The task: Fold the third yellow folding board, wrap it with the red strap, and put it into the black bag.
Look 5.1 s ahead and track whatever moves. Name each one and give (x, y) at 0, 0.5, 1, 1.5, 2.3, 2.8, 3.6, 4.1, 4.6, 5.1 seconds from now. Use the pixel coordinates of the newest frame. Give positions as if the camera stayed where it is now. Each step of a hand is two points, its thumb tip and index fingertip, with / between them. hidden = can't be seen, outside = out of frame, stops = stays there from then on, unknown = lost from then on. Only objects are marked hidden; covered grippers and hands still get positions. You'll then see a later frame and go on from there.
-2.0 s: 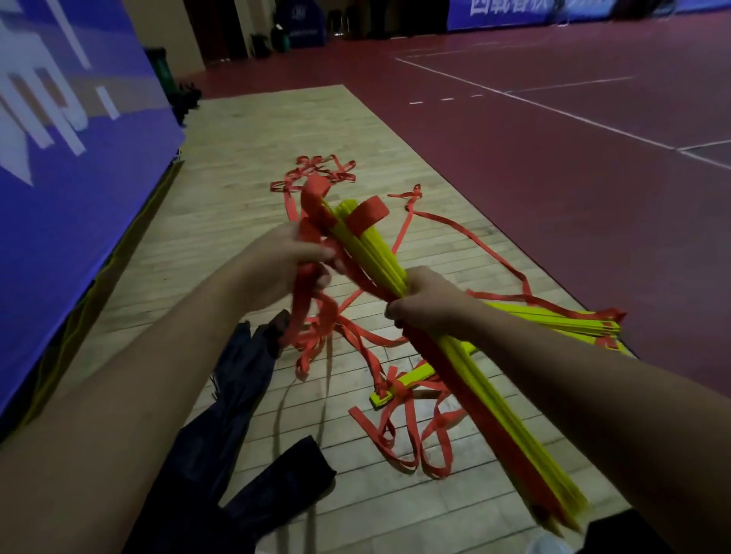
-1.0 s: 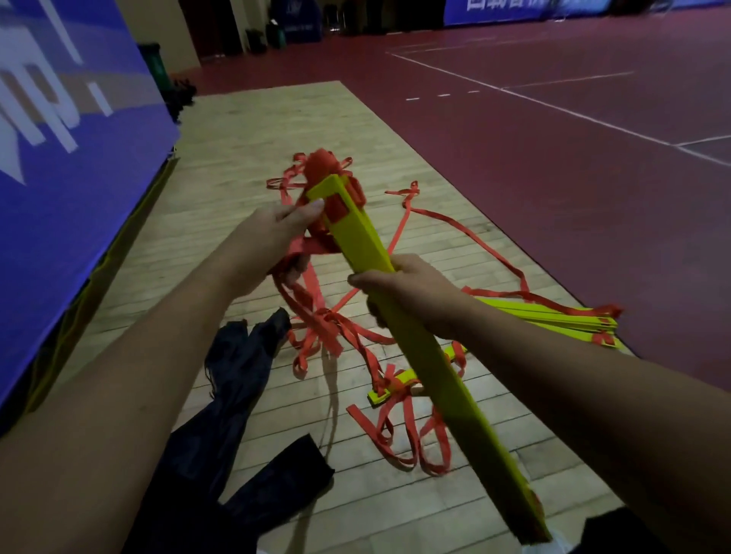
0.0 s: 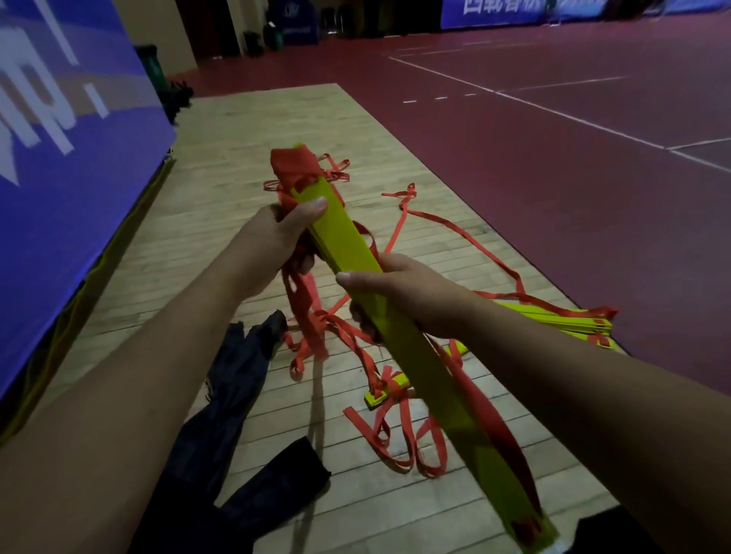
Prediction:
yellow folding slat bundle: (402, 337) (444, 382) (421, 347) (430, 346) (440, 336) (422, 333) (424, 338) (394, 308) (415, 327) (367, 282)
long red strap: (303, 286) (310, 296) (316, 291) (318, 296) (318, 271) (320, 285) (324, 272) (324, 280) (311, 273) (322, 287)
left hand: (335, 199)/(331, 226) (345, 234)/(341, 258) (344, 215)/(339, 219) (377, 222)/(357, 255) (347, 223)/(347, 263) (343, 200)/(340, 238) (360, 219)/(358, 264) (354, 199)/(347, 210) (347, 212)/(342, 251) (349, 204)/(343, 237)
right hand: (341, 280)/(344, 282) (336, 304)/(352, 261) (350, 274)/(347, 295) (354, 275)/(380, 267) (359, 285)/(377, 292) (349, 273)/(372, 260) (363, 281)/(375, 291) (348, 274)/(349, 289) (357, 283)/(366, 288) (347, 291)/(367, 265)

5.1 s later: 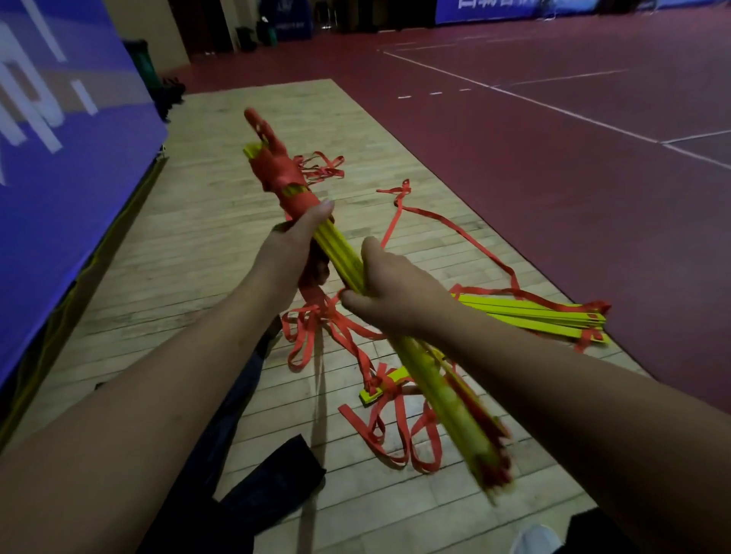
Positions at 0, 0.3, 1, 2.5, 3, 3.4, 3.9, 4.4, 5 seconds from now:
yellow folding slat bundle: (356, 280) (358, 307) (349, 282) (370, 288) (372, 280) (370, 285) (363, 284) (397, 302) (373, 286)
long red strap: (311, 286) (309, 286) (301, 294) (311, 288) (320, 276) (310, 276) (315, 283) (310, 271) (322, 271)
left hand: (337, 201)/(331, 234) (315, 197)/(326, 203) (318, 199)/(322, 244) (340, 223)/(333, 264) (325, 188)/(343, 229) (335, 199)/(319, 249) (331, 219)/(331, 247) (321, 195)/(334, 242) (322, 213)/(333, 225)
right hand: (336, 289)/(356, 263) (344, 290)/(341, 303) (328, 289)/(348, 284) (354, 306)/(379, 293) (349, 305)/(352, 314) (353, 315)/(361, 317) (347, 301)/(369, 287) (355, 276)/(360, 289) (351, 265)/(357, 285)

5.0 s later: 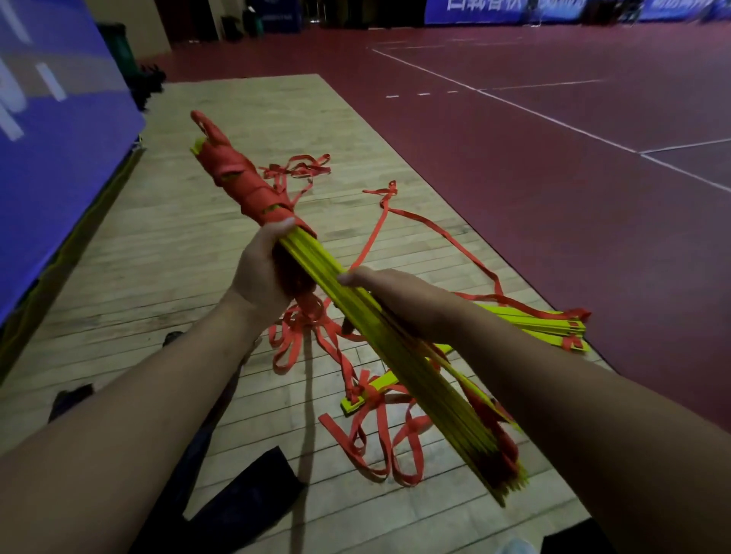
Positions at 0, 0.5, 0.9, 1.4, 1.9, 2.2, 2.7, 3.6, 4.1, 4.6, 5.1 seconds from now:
yellow folding slat bundle: (354, 303) (353, 283) (349, 292) (353, 318) (351, 294) (341, 305) (352, 299) (349, 287) (347, 270) (333, 273) (354, 277)
long red strap: (299, 286) (302, 293) (309, 290) (305, 302) (309, 308) (311, 313) (310, 306) (299, 297) (297, 287) (309, 302) (303, 294)
left hand: (301, 223)/(311, 237) (330, 241)/(336, 268) (330, 233)/(329, 254) (292, 217)/(319, 236) (326, 239)/(329, 267) (307, 216)/(326, 242) (343, 246)/(333, 283) (327, 240)/(328, 282) (307, 212)/(331, 240) (320, 231)/(331, 248) (328, 230)/(336, 275)
right hand: (330, 281)/(337, 299) (335, 299)/(336, 283) (326, 300)/(347, 291) (331, 277)/(322, 308) (341, 316)/(356, 287) (339, 291)/(325, 330) (330, 332)/(364, 304) (331, 303)/(358, 312) (331, 305)/(337, 314) (335, 285)/(355, 293) (341, 298)/(358, 304)

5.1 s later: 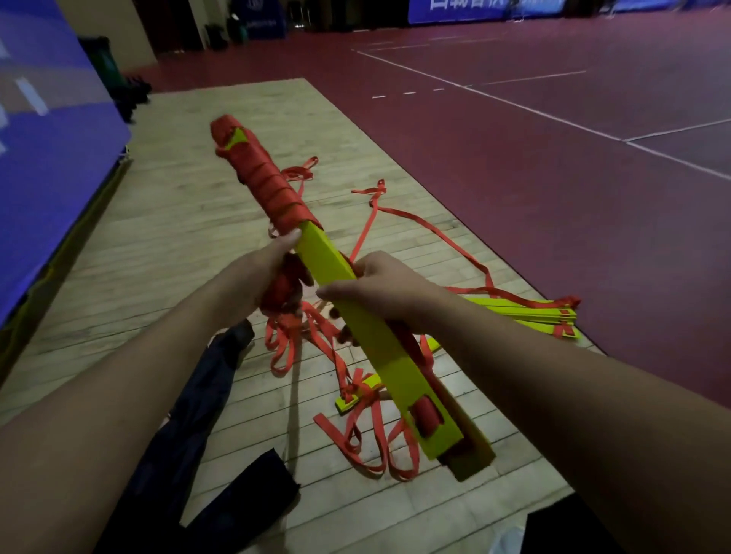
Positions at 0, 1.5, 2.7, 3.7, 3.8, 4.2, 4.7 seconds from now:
yellow folding slat bundle: (331, 272) (283, 258) (309, 245) (301, 260) (282, 254) (276, 248) (278, 245)
long red strap: (281, 291) (267, 287) (278, 283) (278, 288) (264, 283) (255, 208) (264, 277)
left hand: (302, 226)/(315, 272) (262, 197)/(287, 225) (300, 213)/(308, 259) (305, 228)/(305, 262) (283, 223)/(288, 240) (270, 213)/(290, 225) (277, 210)/(286, 233)
right hand: (317, 292)/(336, 298) (275, 297)/(294, 306) (331, 283)/(348, 274) (312, 294)/(337, 277) (286, 306)/(319, 278) (277, 293)/(273, 302) (290, 297)/(306, 262)

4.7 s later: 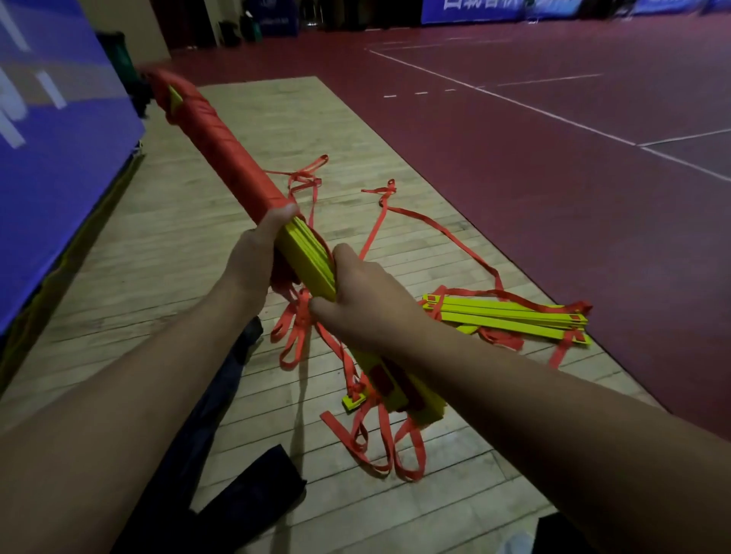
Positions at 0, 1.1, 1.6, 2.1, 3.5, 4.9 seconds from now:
yellow folding slat bundle: (297, 242) (290, 236) (314, 236) (297, 239) (320, 238) (289, 229)
long red strap: (282, 274) (278, 274) (291, 278) (281, 214) (292, 276) (275, 206)
left hand: (297, 207)/(305, 231) (298, 206)/(302, 223) (317, 215)/(325, 256) (312, 241)/(318, 236) (313, 214)/(313, 268) (288, 225)/(297, 230)
right hand: (308, 294)/(324, 260) (300, 312)/(322, 285) (332, 290)/(354, 294) (305, 313)/(305, 328) (328, 292)/(360, 285) (303, 287)/(309, 303)

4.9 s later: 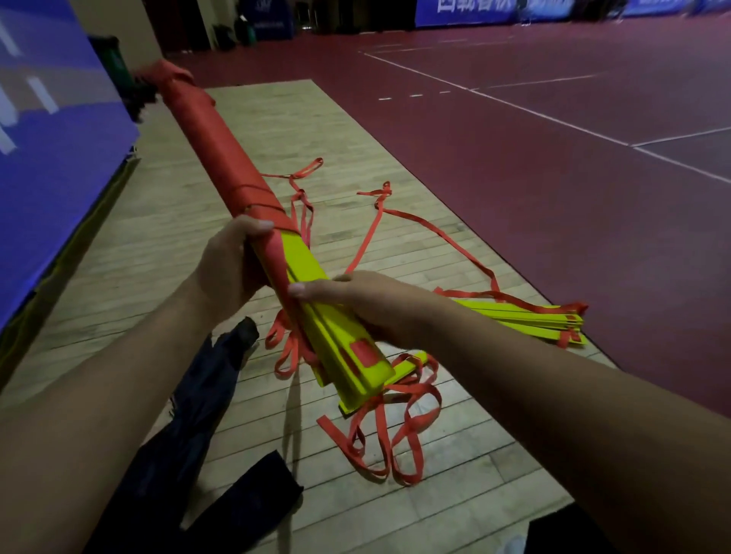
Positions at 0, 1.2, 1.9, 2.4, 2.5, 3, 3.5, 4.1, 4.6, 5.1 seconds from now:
yellow folding slat bundle: (280, 234) (259, 229) (272, 217) (302, 242) (297, 238) (252, 222) (254, 212) (239, 207) (280, 218) (257, 213)
long red strap: (265, 211) (250, 214) (263, 209) (286, 224) (285, 227) (245, 214) (250, 206) (227, 195) (268, 208) (250, 207)
left hand: (278, 231)/(288, 236) (274, 231)/(302, 242) (292, 233)/(303, 248) (316, 237)/(312, 288) (327, 239)/(317, 276) (273, 254)/(292, 260) (309, 224)/(302, 247) (268, 211)/(286, 235) (314, 230)/(295, 256) (294, 248)/(304, 258)
right hand: (294, 293)/(301, 309) (292, 309)/(303, 318) (277, 303)/(288, 310) (319, 305)/(346, 297) (315, 298)/(342, 280) (288, 304)/(296, 315) (290, 293)/(323, 264) (267, 296)/(278, 301) (296, 281)/(337, 273) (312, 299)/(318, 299)

